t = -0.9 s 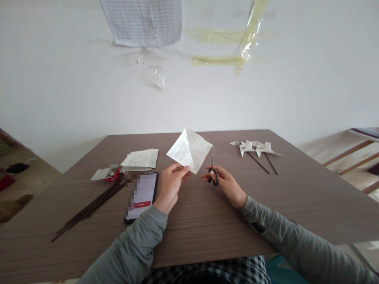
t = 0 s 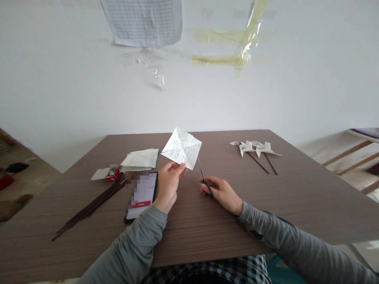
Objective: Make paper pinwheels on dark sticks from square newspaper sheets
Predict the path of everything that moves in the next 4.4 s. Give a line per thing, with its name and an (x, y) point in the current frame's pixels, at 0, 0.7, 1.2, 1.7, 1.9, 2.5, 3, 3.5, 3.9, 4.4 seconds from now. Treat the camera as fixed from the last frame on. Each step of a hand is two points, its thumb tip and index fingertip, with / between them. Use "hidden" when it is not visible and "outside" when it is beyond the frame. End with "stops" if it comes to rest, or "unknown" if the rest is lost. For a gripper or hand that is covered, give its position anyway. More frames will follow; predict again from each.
right hand: (198, 185)/(198, 184) (194, 192)/(193, 187) stops

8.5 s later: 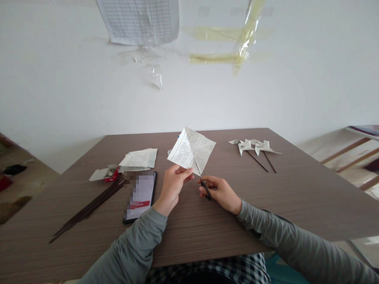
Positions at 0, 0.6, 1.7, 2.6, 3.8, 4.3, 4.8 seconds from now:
square newspaper sheet: (192, 150) (192, 151) (193, 150) (193, 151) (198, 166) (201, 170) (201, 167)
black-handled scissors: (202, 181) (202, 180) (202, 180) (202, 180) (223, 162) (217, 168) (221, 165)
left hand: (198, 168)/(191, 168) (199, 169)/(192, 169) (199, 170)/(192, 169) (198, 170)/(190, 171) (198, 173)/(194, 171) (196, 175)/(193, 176) (191, 169)/(188, 173)
right hand: (194, 190)/(196, 186) (194, 188)/(196, 184) (194, 188)/(195, 183) (193, 190)/(195, 185) (217, 165)/(218, 157) (212, 174)/(212, 165) (214, 169)/(216, 162)

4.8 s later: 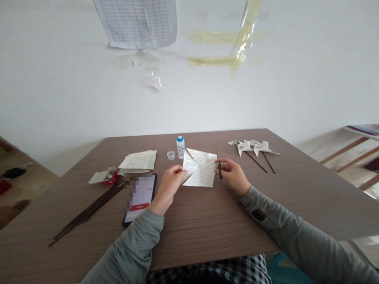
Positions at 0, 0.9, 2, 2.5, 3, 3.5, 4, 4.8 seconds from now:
square newspaper sheet: (200, 168) (200, 158) (192, 156) (184, 150) (182, 149) stops
black-handled scissors: (219, 166) (222, 160) (214, 167) (208, 172) (201, 184) stops
left hand: (190, 171)/(187, 175) (202, 176)/(198, 173) (195, 172)/(190, 171) (190, 165)/(182, 168) stops
right hand: (213, 170)/(215, 163) (213, 165)/(218, 159) (208, 170)/(208, 164) (203, 180)/(201, 174) (195, 191)/(196, 187) stops

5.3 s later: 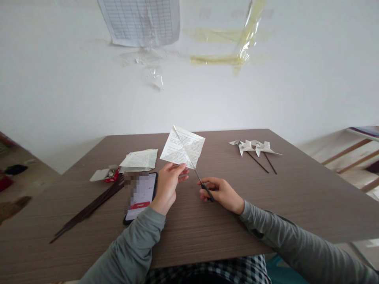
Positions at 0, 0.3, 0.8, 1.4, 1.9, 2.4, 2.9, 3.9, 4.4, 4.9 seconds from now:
square newspaper sheet: (183, 147) (183, 147) (182, 147) (183, 148) (183, 148) (184, 147) (186, 147) (188, 149) stops
left hand: (192, 163)/(184, 164) (192, 163)/(184, 164) (192, 162)/(184, 165) (193, 164)/(185, 164) (192, 164)/(184, 165) (192, 164)/(184, 164) (194, 165)/(186, 165) (193, 167)/(189, 168) (193, 168)/(188, 169) (194, 169)/(189, 171)

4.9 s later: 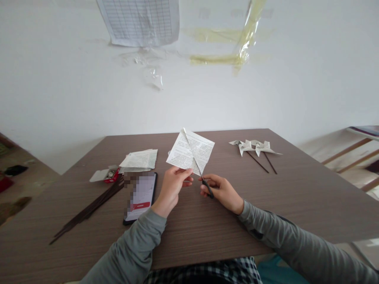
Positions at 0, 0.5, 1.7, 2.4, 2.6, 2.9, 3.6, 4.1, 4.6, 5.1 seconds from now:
square newspaper sheet: (191, 151) (190, 151) (190, 151) (190, 151) (191, 155) (188, 152) (198, 165) (203, 169) (205, 163) (201, 161)
black-handled scissors: (203, 180) (203, 180) (203, 180) (202, 180) (202, 180) (203, 184) (226, 161) (220, 163) (224, 163) (218, 167)
right hand: (195, 189)/(197, 182) (196, 188)/(197, 182) (196, 189)/(197, 183) (195, 190)/(198, 183) (196, 190)/(198, 183) (197, 191)/(198, 186) (220, 164)/(221, 158) (217, 171)/(217, 164) (218, 167)/(220, 161) (211, 172)/(214, 164)

